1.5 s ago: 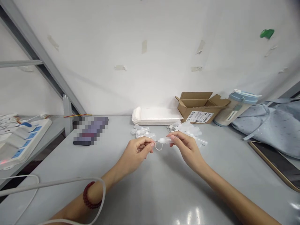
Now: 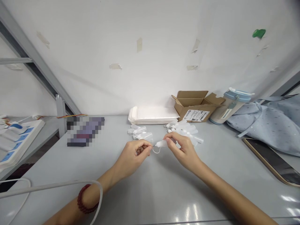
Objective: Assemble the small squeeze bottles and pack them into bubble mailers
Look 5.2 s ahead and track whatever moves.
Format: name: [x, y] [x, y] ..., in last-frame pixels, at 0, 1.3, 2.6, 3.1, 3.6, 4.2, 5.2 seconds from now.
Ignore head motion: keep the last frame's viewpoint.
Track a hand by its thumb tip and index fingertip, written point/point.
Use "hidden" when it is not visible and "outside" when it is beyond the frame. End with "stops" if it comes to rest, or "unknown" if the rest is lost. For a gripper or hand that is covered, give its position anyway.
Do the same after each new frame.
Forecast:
small translucent squeeze bottle: [163, 143] [167, 142] [162, 143] [144, 125] [144, 130] hidden hidden
small translucent squeeze bottle: hidden hidden hidden hidden hidden [178, 127] [163, 140]
left hand: [151, 147]/[153, 153] [156, 151]/[159, 152] [151, 149]/[154, 154] [133, 130]/[137, 131] [134, 133]/[137, 134] [141, 139]/[144, 140] [150, 144]/[153, 149]
right hand: [167, 139]/[165, 144] [168, 136]/[167, 141] [162, 141]/[162, 144] [172, 131]/[170, 125] [181, 129]/[175, 125] [177, 126]/[175, 124] [165, 138]/[162, 140]

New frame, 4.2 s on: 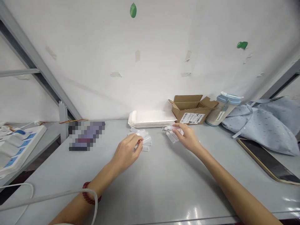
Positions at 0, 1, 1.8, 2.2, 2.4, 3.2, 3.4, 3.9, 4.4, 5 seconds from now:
small translucent squeeze bottle: [175, 129] [161, 142] [159, 146] [159, 147] [159, 145] [158, 147] [157, 145] [135, 131] stops
left hand: [140, 141]/[143, 143] [149, 146]/[151, 151] [148, 150]/[150, 155] [149, 149]/[151, 154] [149, 148]/[151, 151] [149, 149]/[150, 154] [145, 144]/[146, 150] [127, 132]/[128, 134] [128, 133]/[131, 132] [130, 131]/[130, 131]
right hand: [174, 129]/[172, 127] [163, 139]/[160, 142] [160, 143]/[155, 145] [159, 145]/[154, 145] [160, 145]/[154, 144] [159, 147]/[153, 146] [160, 145]/[155, 141] [168, 136]/[165, 134] [169, 139]/[168, 136] [172, 140]/[169, 138]

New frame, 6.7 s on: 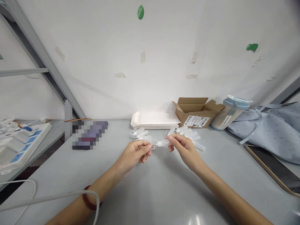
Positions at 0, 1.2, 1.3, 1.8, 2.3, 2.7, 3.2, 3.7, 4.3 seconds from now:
small translucent squeeze bottle: [164, 143] [159, 148] [159, 147] [159, 151] [159, 149] [146, 133] [140, 132] hidden hidden
small translucent squeeze bottle: hidden hidden hidden hidden hidden hidden hidden [168, 135] [163, 144]
left hand: [152, 145]/[152, 152] [150, 146]/[149, 154] [149, 143]/[150, 151] [151, 148]/[149, 155] [150, 147]/[149, 152] [138, 133]/[138, 135] [135, 132]/[136, 129] [139, 137]/[142, 135] [150, 145]/[153, 146]
right hand: [169, 137]/[167, 145] [163, 144]/[163, 155] [163, 143]/[163, 153] [162, 145]/[164, 157] [159, 149]/[158, 151] [173, 138]/[168, 135] [175, 138]/[167, 136] [171, 137]/[166, 136] [164, 146]/[160, 141]

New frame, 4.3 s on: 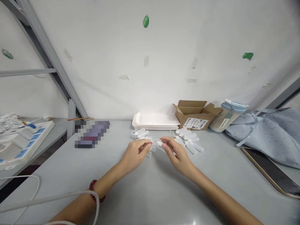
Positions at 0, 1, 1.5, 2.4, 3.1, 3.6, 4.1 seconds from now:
small translucent squeeze bottle: [163, 144] [162, 148] [162, 149] [145, 132] hidden hidden hidden
small translucent squeeze bottle: hidden hidden hidden hidden [173, 140] [166, 141] [163, 145]
left hand: [151, 145]/[153, 145] [152, 143]/[151, 152] [153, 147]/[153, 154] [138, 132]/[138, 137] [143, 137]/[137, 147] [150, 143]/[151, 140] [149, 139]/[150, 147]
right hand: [164, 145]/[160, 140] [164, 147]/[158, 143] [162, 148]/[157, 145] [173, 139]/[169, 135] [175, 143]/[173, 139] [168, 142]/[165, 141] [165, 147]/[162, 145]

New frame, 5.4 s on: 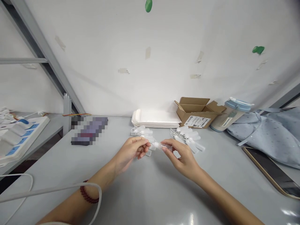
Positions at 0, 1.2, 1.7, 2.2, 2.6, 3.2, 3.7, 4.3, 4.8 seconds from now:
small translucent squeeze bottle: [161, 146] [159, 148] [159, 146] [138, 123] [140, 127] [142, 127] hidden hidden hidden
small translucent squeeze bottle: hidden hidden hidden hidden hidden [179, 139] [173, 140] [168, 145] [169, 143]
left hand: [148, 139]/[149, 148] [151, 144]/[149, 155] [152, 144]/[151, 153] [129, 124]/[130, 129] [132, 130]/[134, 129] [133, 131]/[136, 128] [146, 143]/[150, 129] [156, 152]/[159, 151] [157, 149]/[156, 155]
right hand: [165, 148]/[161, 145] [165, 154]/[158, 149] [165, 151]/[159, 147] [169, 142]/[167, 137] [174, 137]/[172, 136] [178, 142]/[176, 138] [176, 145]/[172, 141] [169, 141]/[168, 145] [171, 139]/[170, 143]

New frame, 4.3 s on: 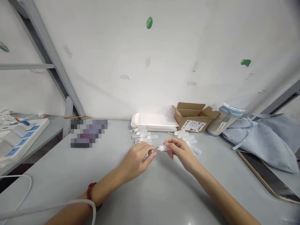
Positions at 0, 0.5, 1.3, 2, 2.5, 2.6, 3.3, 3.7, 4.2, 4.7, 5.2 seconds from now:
small translucent squeeze bottle: [165, 148] [167, 146] [165, 148] [165, 147] [164, 148] [163, 148] [160, 152] [160, 152] [160, 151] [159, 152] [160, 149]
left hand: [154, 154]/[156, 153] [154, 151]/[154, 157] [154, 148]/[155, 154] [153, 147]/[155, 153] [153, 147]/[153, 154] [152, 147]/[151, 156] [152, 151]/[152, 159] [152, 151]/[150, 160] [151, 150]/[151, 157] [151, 151]/[151, 158] [151, 149]/[149, 156]
right hand: [166, 144]/[165, 147] [168, 142]/[168, 145] [166, 143]/[165, 147] [166, 143]/[165, 147] [165, 144]/[164, 148] [165, 145]/[163, 148] [162, 149]/[159, 153] [161, 150]/[158, 153] [161, 149]/[158, 152] [160, 151]/[157, 154] [162, 147]/[159, 150]

